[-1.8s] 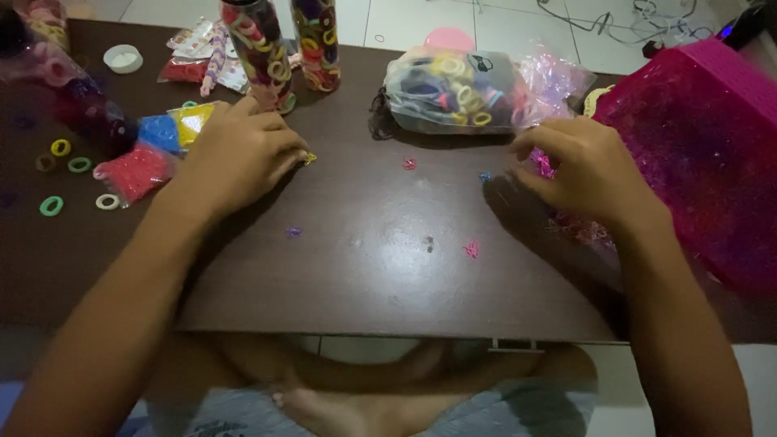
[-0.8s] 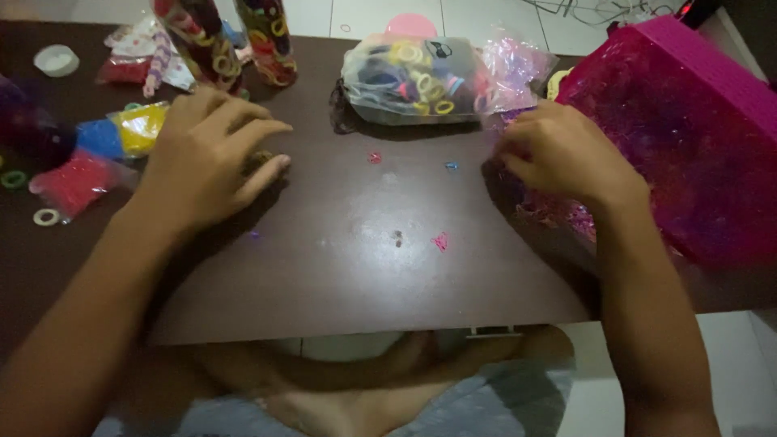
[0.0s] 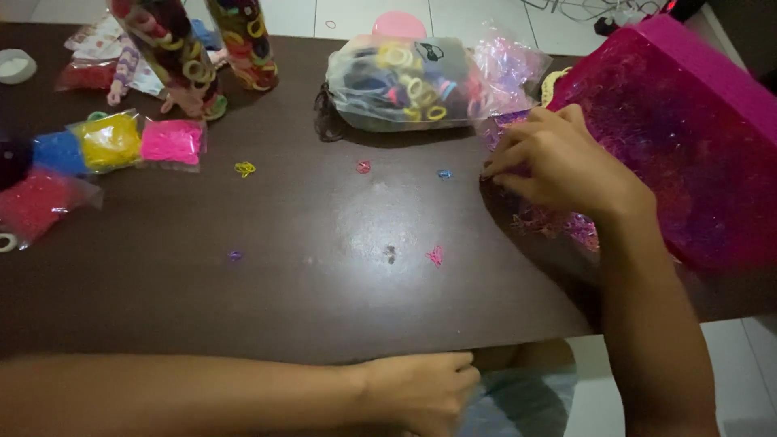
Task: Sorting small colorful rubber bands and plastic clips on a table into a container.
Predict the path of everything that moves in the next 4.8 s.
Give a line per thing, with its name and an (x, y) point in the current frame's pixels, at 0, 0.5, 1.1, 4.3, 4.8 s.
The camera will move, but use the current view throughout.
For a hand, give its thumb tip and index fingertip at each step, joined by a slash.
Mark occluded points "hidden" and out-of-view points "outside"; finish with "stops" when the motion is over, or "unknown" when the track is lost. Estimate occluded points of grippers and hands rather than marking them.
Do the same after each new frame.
left hand: (447, 425)/(435, 410) (442, 402)/(424, 398) (437, 404)/(424, 401) (411, 409)/(400, 404) unknown
right hand: (498, 181)/(489, 181) (488, 178)/(488, 175) (508, 138)/(498, 130) (497, 191)/(494, 191) (497, 194)/(488, 190)

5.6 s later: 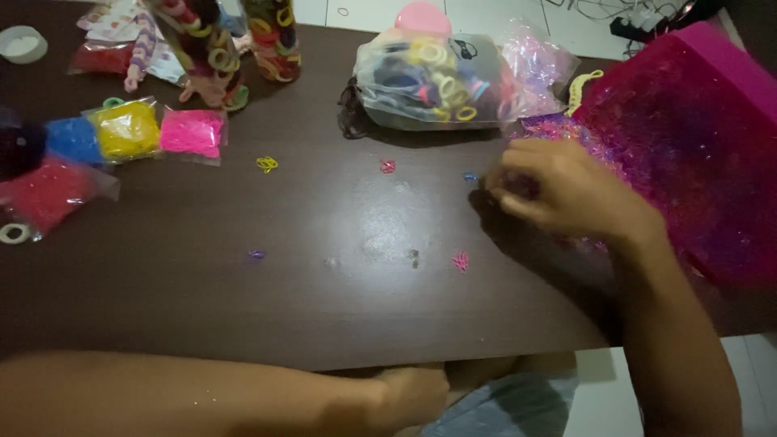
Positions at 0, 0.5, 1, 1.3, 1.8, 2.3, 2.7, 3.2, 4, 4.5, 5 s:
small red rubber band: (484, 186) (399, 180) (397, 180) (396, 185) (395, 186) (394, 188) (395, 164) (385, 166) hidden hidden hidden
left hand: (433, 405)/(426, 401) (441, 402)/(432, 399) (430, 407)/(421, 397) (426, 406)/(418, 396) (430, 404)/(419, 395) (423, 402)/(413, 393) (432, 401)/(417, 394) (434, 395)/(423, 393) (522, 419)/(528, 413) (458, 280)/(438, 261) (459, 256)/(418, 251)
right hand: (499, 200)/(499, 197) (417, 170)/(410, 181) (404, 190)/(403, 175) (397, 191)/(402, 178) (398, 188)/(408, 182) (399, 189)/(409, 190) (399, 165)/(402, 157) (408, 160)/(403, 153) (530, 173)/(527, 173) (568, 165)/(550, 168) (557, 212)/(545, 210)

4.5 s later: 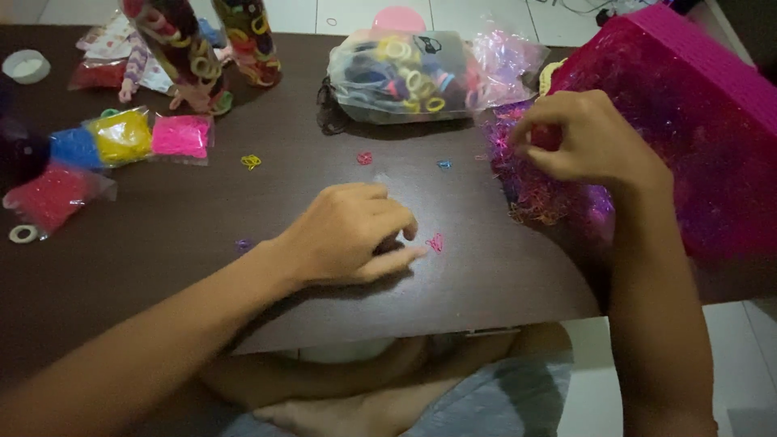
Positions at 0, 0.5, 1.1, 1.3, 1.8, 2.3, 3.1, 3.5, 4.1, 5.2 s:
small blue rubber band: hidden hidden hidden hidden hidden hidden hidden (492, 164) (494, 167) (475, 153)
left hand: (425, 256)/(406, 240) (431, 238)/(394, 236) (422, 224)/(400, 220) (417, 207)/(399, 210) (416, 215)/(409, 215) (417, 214)/(409, 210) (412, 211)/(408, 208) (412, 217)/(400, 217) stops
right hand: (530, 146)/(514, 150) (523, 192)/(512, 191) (523, 199)/(516, 200) (528, 199)/(522, 202) (508, 184)/(510, 179) (517, 187)/(516, 177) (496, 188)/(504, 175) (512, 183)/(504, 177) (510, 181)/(498, 171) (488, 169)/(491, 163)

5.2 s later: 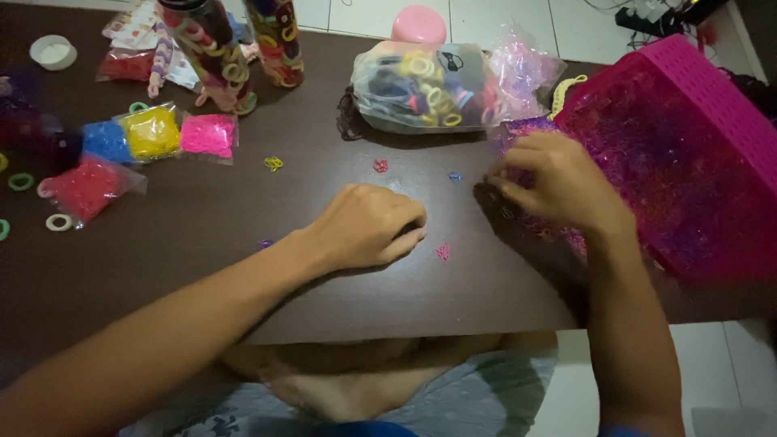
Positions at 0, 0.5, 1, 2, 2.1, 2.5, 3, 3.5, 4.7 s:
small blue rubber band: (488, 178) (463, 177) (454, 178) (454, 176) hidden hidden hidden hidden hidden
small purple rubber band: hidden hidden hidden hidden hidden (496, 192) (433, 207) (398, 205) (268, 246)
left hand: (421, 230)/(413, 227) (438, 256)/(419, 261) (457, 345)/(419, 336) (443, 260)/(424, 259) (442, 259)/(421, 261) (440, 259)/(423, 258) (431, 215)/(428, 202) (395, 206)/(382, 216) (263, 249)/(256, 235)
right hand: (498, 188)/(501, 183) (473, 183)/(476, 168) (464, 183)/(459, 172) (541, 186)/(531, 173) (531, 193)/(522, 183) (506, 201)/(500, 197) (440, 207)/(447, 207) (456, 191)/(459, 186) (533, 180)/(525, 184)

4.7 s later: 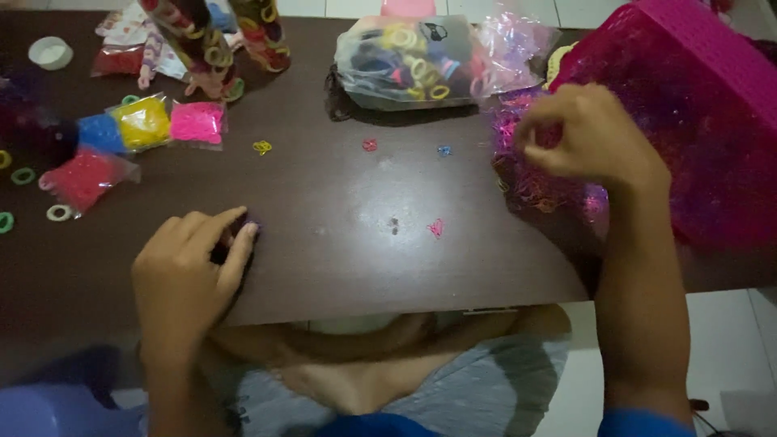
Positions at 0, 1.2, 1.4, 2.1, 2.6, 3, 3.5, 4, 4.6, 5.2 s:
small pink rubber band: hidden hidden hidden hidden hidden (508, 170) (522, 181) (509, 181) (455, 212) (440, 222)
right hand: (523, 143)/(515, 149) (536, 182)/(526, 178) (528, 206)/(509, 193) (533, 188)/(511, 181) (529, 187)/(514, 182) (522, 177)/(514, 186) (537, 187)/(526, 183) (518, 189)/(511, 185) (469, 220)/(460, 212) (481, 158)/(482, 156)

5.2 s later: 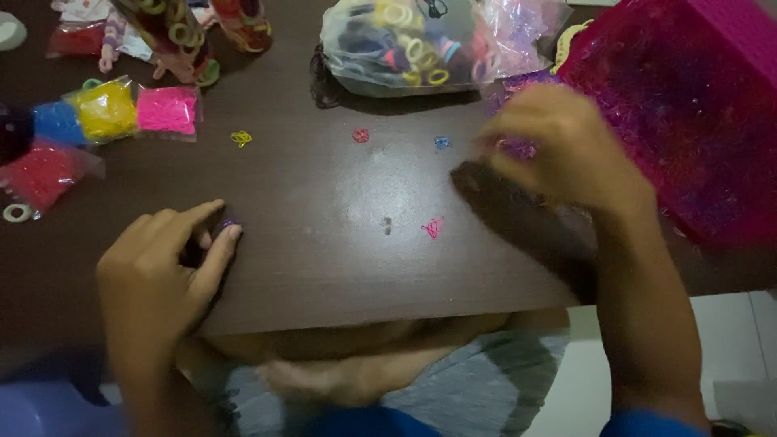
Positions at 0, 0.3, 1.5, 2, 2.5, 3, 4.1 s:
left hand: (231, 224)/(220, 206) (375, 317)/(326, 329) (460, 355)/(450, 356) (452, 361)/(444, 359) (440, 357)/(432, 356) (449, 352)/(440, 351) (447, 355)/(428, 355)
right hand: (481, 151)/(482, 149) (519, 96)/(526, 92) (510, 124)/(511, 111) (502, 121)/(510, 118) (509, 128)/(508, 121) (507, 123)/(500, 113) (523, 112)/(523, 102)

